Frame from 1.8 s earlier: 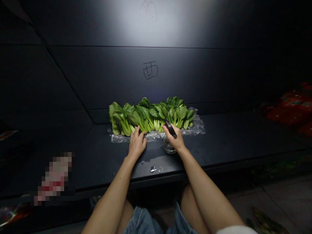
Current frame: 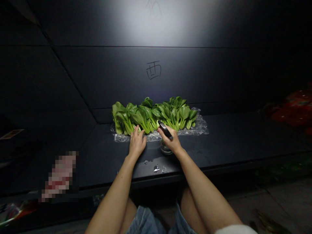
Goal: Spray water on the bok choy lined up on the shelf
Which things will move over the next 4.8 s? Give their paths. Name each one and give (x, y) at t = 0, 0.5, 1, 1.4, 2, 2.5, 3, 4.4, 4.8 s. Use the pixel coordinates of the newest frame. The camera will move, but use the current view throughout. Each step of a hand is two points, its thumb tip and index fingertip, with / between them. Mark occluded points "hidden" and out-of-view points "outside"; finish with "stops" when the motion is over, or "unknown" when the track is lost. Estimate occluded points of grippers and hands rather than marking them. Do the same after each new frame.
clear spray bottle with black nozzle: (166, 139) (164, 140) (162, 140) (162, 140) (161, 140) (157, 140) (154, 143) (143, 144) (140, 145)
left hand: (144, 137)/(144, 131) (142, 136)/(143, 130) (140, 136)/(140, 130) (138, 135)/(138, 129) (135, 134)/(131, 125) (136, 134)/(130, 124) (132, 133)/(125, 125) (119, 136)/(118, 129) (117, 136)/(116, 129)
right hand: (158, 129)/(158, 132) (156, 130)/(155, 132) (154, 130)/(154, 132) (153, 130)/(153, 132) (152, 131)/(152, 131) (147, 132)/(147, 133) (143, 134)/(143, 135) (130, 138)/(131, 139) (127, 139)/(128, 139)

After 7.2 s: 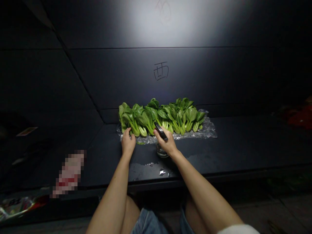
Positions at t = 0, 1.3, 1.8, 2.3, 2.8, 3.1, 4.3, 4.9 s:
clear spray bottle with black nozzle: (162, 141) (172, 141) (174, 141) (179, 141) (180, 141) (182, 140) (189, 139) (193, 139)
left hand: (132, 134)/(131, 128) (136, 133)/(135, 125) (144, 134)/(145, 126) (151, 137)/(153, 128) stops
right hand: (154, 130)/(155, 135) (166, 128)/(165, 131) (168, 128)/(167, 130) (173, 128)/(173, 133) (174, 128)/(174, 131) (177, 127)/(175, 129) (186, 126)/(183, 127) (190, 125)/(188, 129)

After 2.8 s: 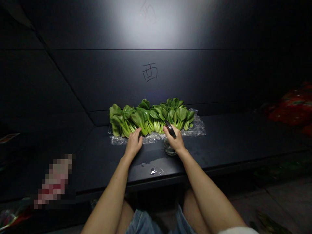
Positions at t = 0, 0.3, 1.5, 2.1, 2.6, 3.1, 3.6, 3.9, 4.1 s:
clear spray bottle with black nozzle: (171, 140) (173, 139) (179, 137) (183, 137) (183, 137) (183, 137) (183, 137) (186, 137) (187, 137)
right hand: (164, 127)/(164, 131) (167, 126)/(166, 128) (175, 125)/(174, 127) (179, 124)/(178, 128) (179, 124)/(178, 128) (179, 124)/(178, 127) (180, 124)/(178, 127) (183, 124)/(181, 127) (185, 123)/(183, 127)

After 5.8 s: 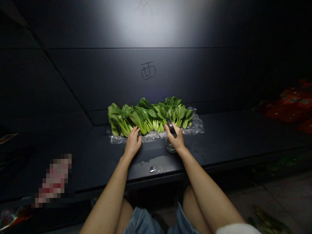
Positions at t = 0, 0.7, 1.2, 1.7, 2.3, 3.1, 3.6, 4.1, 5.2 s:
clear spray bottle with black nozzle: (171, 137) (165, 139) (162, 139) (160, 140) (160, 140) (154, 141) (151, 143) (150, 143) (146, 144)
left hand: (139, 136)/(141, 128) (138, 136)/(139, 129) (137, 136)/(138, 129) (135, 136)/(137, 128) (131, 135)/(131, 128) (125, 136)/(125, 129) (124, 136)/(124, 128) (124, 136)/(124, 128) (122, 136)/(121, 129)
right hand: (166, 125)/(165, 129) (158, 127)/(158, 133) (155, 128)/(156, 133) (152, 129)/(153, 132) (151, 130)/(152, 133) (144, 132)/(145, 134) (139, 135)/(141, 136) (138, 135)/(139, 137) (133, 137)/(134, 136)

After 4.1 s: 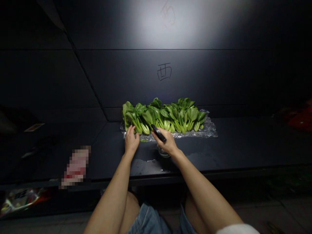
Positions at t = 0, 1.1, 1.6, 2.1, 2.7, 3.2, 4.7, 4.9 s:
clear spray bottle with black nozzle: (162, 142) (158, 142) (155, 142) (151, 143) (148, 146) (146, 146) (152, 149) (152, 149)
left hand: (136, 133)/(136, 126) (134, 133)/(133, 126) (129, 134)/(129, 128) (127, 135)/(126, 128) (124, 136)/(123, 129) stops
right hand: (152, 133)/(152, 135) (147, 135)/(147, 134) (143, 135)/(144, 134) (139, 137)/(140, 136) (135, 140)/(136, 136) (132, 140)/(134, 137) (140, 143)/(140, 141) (140, 143)/(140, 141)

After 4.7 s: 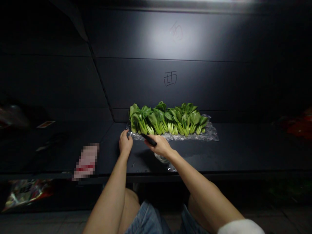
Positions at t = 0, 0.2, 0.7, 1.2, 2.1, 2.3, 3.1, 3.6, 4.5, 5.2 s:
clear spray bottle with black nozzle: (156, 148) (157, 148) (153, 143) (155, 145) (169, 140) (171, 143) (175, 148) (179, 144) (182, 139) (187, 145)
left hand: (128, 136)/(129, 130) (129, 136)/(129, 130) (129, 136)/(129, 130) (130, 135)/(130, 129) (133, 135)/(134, 129) (134, 135)/(134, 128) (136, 134)/(136, 129) (137, 135)/(137, 128) (139, 133)/(140, 127) (142, 133)/(143, 127)
right hand: (146, 142)/(146, 140) (146, 142)/(146, 141) (140, 137)/(142, 136) (145, 139)/(145, 137) (159, 132)/(160, 132) (161, 134)/(161, 135) (164, 140)/(164, 140) (169, 135)/(170, 137) (173, 128)/(174, 132) (176, 135)/(177, 138)

